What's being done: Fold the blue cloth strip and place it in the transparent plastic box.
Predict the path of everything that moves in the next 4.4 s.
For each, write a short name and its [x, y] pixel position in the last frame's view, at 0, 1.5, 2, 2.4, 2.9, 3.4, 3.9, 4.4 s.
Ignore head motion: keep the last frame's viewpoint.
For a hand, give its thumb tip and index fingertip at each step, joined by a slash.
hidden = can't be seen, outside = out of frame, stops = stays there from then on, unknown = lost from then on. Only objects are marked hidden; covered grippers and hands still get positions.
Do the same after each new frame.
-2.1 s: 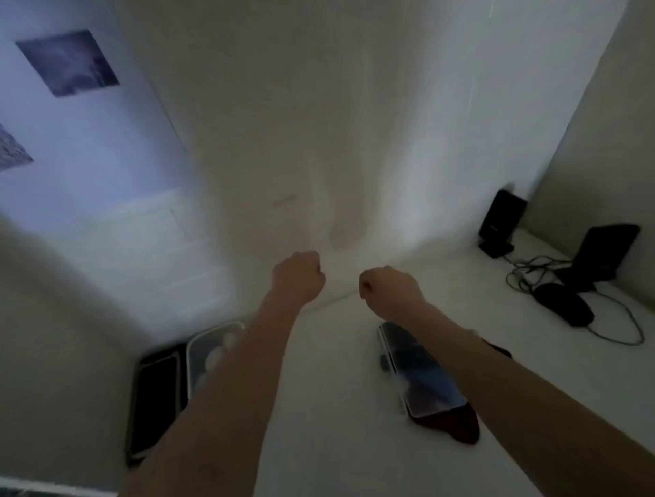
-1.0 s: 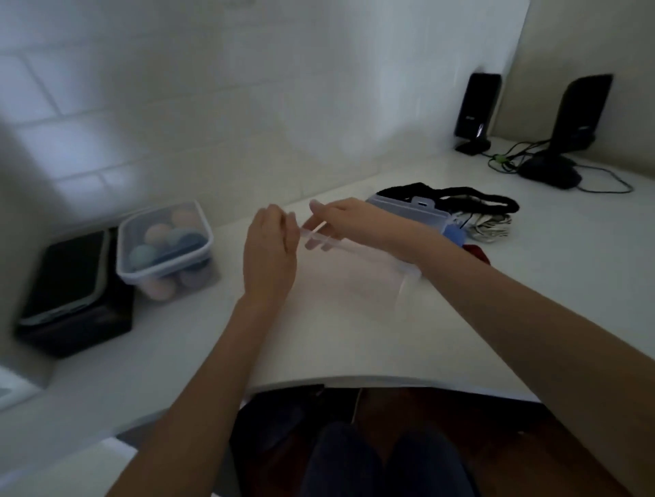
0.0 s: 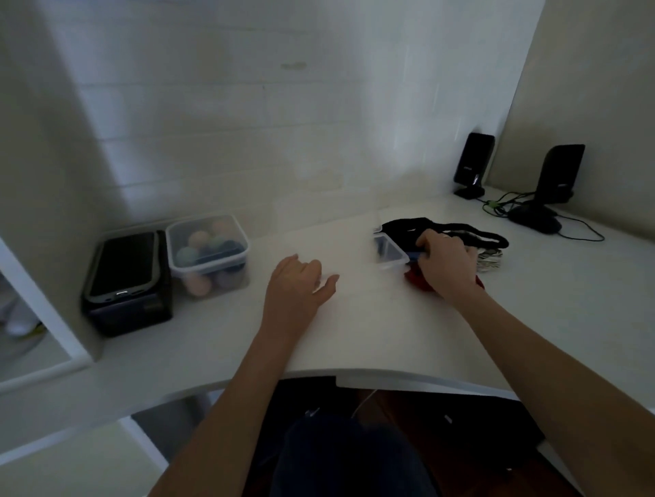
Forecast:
blue cloth strip: [414, 256] [322, 222] [320, 231] [323, 218] [324, 223] [315, 264] [310, 280] [310, 280]
left hand: [332, 273]/[312, 287] [316, 223]/[313, 213] [302, 231]/[317, 216] [304, 215]/[315, 202] [319, 244]/[315, 218] [278, 246]/[297, 237] [282, 247]/[299, 249] [286, 250]/[303, 251]
right hand: [428, 254]/[422, 243] [328, 225]/[320, 208] [335, 212]/[320, 213] [320, 214]/[322, 208] [326, 204]/[323, 226] [313, 264]/[324, 252] [307, 276]/[302, 265] [310, 279]/[298, 269]

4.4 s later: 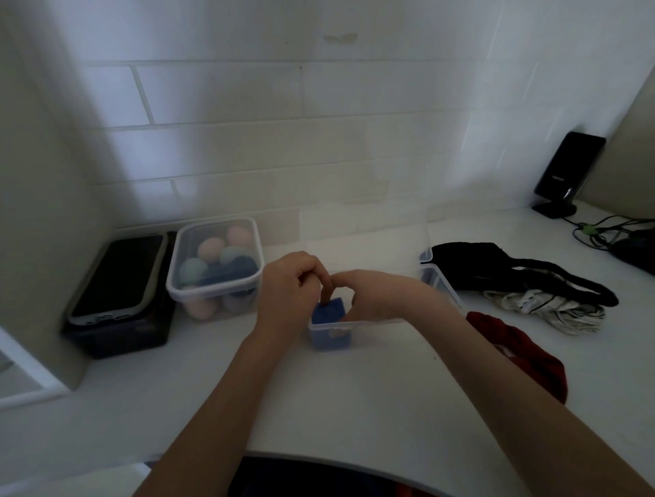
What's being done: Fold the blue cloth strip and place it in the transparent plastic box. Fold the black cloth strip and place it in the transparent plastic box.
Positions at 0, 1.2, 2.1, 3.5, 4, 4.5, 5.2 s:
black cloth strip: [467, 256] [447, 235] [390, 217] [376, 231] [381, 228] [371, 219] [369, 266]
left hand: [305, 278]/[326, 283] [306, 278]/[326, 282] [386, 221]/[384, 211] [369, 218]/[389, 218] [365, 211]/[388, 211] [378, 242]/[369, 203] [353, 260]/[373, 240]
right hand: [332, 316]/[319, 299] [451, 228]/[449, 222] [399, 212]/[388, 174] [389, 228]/[366, 198] [401, 226]/[365, 219] [403, 209]/[391, 212] [370, 254]/[355, 240]

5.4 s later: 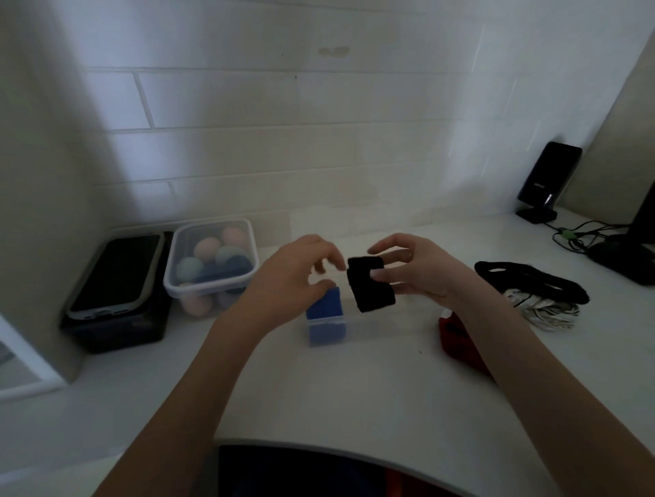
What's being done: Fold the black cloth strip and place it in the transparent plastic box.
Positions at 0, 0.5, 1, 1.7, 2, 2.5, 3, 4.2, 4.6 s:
black cloth strip: [370, 284] [355, 313] [352, 310] [358, 323] [368, 329] stops
black cloth strip: [447, 277] [447, 277] [447, 277] [447, 277] [447, 277] [438, 267] [455, 214] [386, 256] [411, 234]
left hand: [328, 280]/[345, 267] [321, 299]/[336, 295] [323, 299]/[344, 291] [322, 297]/[338, 293] [320, 277]/[326, 279] [316, 269]/[335, 277] [428, 263]/[404, 217] [377, 237]/[367, 223] [367, 215]/[370, 250]
right hand: [370, 277]/[370, 257] [350, 297]/[364, 287] [359, 312]/[343, 292] [357, 321]/[345, 296] [427, 242]/[419, 238] [441, 270]/[435, 266] [458, 195]/[466, 210] [404, 247]/[392, 240] [404, 240]/[406, 225]

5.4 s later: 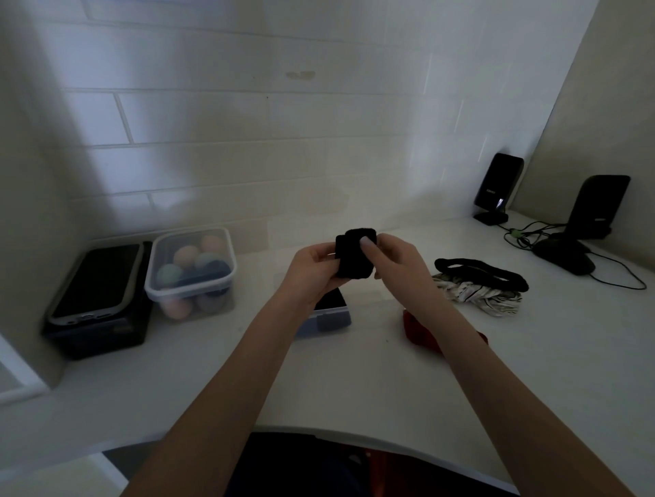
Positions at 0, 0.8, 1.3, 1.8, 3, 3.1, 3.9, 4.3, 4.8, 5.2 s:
black cloth strip: [355, 253] [361, 261] [359, 269] [350, 302] [353, 305] [354, 306] [359, 312] stops
black cloth strip: [482, 274] [482, 274] [482, 274] [482, 274] [482, 274] [482, 274] [428, 255] [387, 254] [374, 257] [385, 239]
left hand: [349, 264]/[357, 248] [364, 259]/[364, 252] [354, 256]/[341, 271] [332, 302]/[338, 294] [334, 298]/[343, 297] [331, 286]/[343, 290] [354, 271]/[360, 258] [387, 252]/[382, 255] [369, 250]/[377, 247] [363, 252]/[342, 245]
right hand: [357, 238]/[367, 263] [366, 240]/[359, 235] [365, 258]/[371, 245] [354, 294]/[356, 290] [369, 259]/[362, 252] [413, 232]/[402, 226] [412, 228]/[414, 222] [377, 217]/[378, 211] [372, 242]/[370, 228] [374, 229]/[368, 228]

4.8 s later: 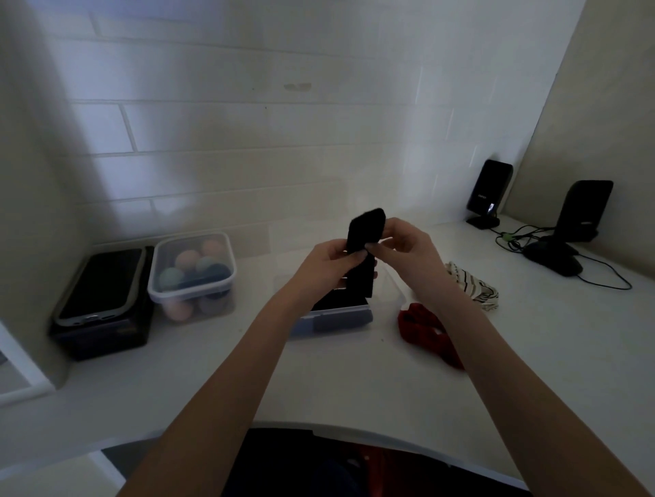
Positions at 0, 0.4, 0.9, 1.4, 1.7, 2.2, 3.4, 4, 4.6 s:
black cloth strip: [363, 251] [371, 234] [345, 255] [361, 254] [364, 261] [370, 264] [375, 290] [371, 301] [370, 302]
left hand: [364, 253]/[371, 250] [359, 254]/[338, 248] [345, 250]/[349, 247] [357, 266]/[361, 247] [357, 272]/[366, 255] [369, 268]/[365, 261] [367, 285]/[360, 275] [352, 300]/[354, 298] [350, 291]/[352, 296]
right hand: [366, 245]/[364, 231] [368, 232]/[363, 231] [344, 279]/[343, 265] [362, 236]/[360, 250] [361, 244]/[380, 247] [373, 238]/[375, 239] [377, 272]/[366, 274] [359, 300]/[358, 298] [366, 321]/[357, 304]

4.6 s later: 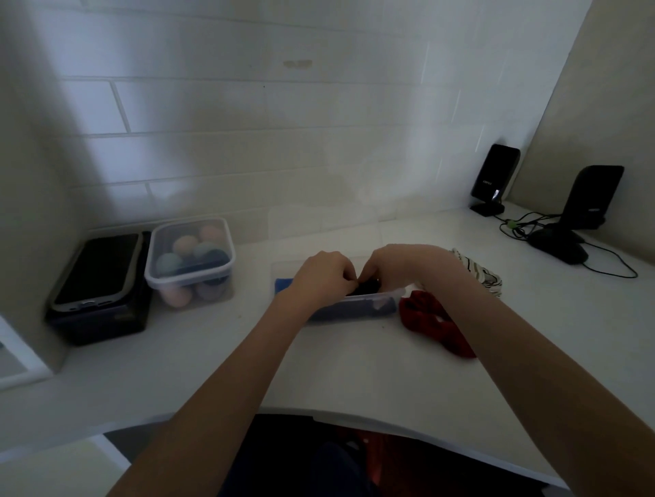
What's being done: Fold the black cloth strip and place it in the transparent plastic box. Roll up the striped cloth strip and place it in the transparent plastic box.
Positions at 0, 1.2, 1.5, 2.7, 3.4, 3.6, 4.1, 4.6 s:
striped cloth strip: [478, 274] [461, 277] [405, 250] [344, 241] [336, 248] [334, 253] [352, 245] [348, 229]
left hand: [351, 278]/[353, 283] [349, 263]/[350, 267] [373, 253]/[357, 232] [366, 228]/[340, 198] [334, 251]/[329, 242] [335, 252]/[351, 241] [344, 255]/[353, 231] [319, 237]/[314, 215]
right hand: [367, 308]/[357, 291] [419, 271]/[406, 260] [423, 220]/[409, 208] [356, 241]/[346, 195] [349, 242]/[335, 208] [349, 250]/[328, 213] [374, 243]/[364, 230] [371, 235]/[368, 198]

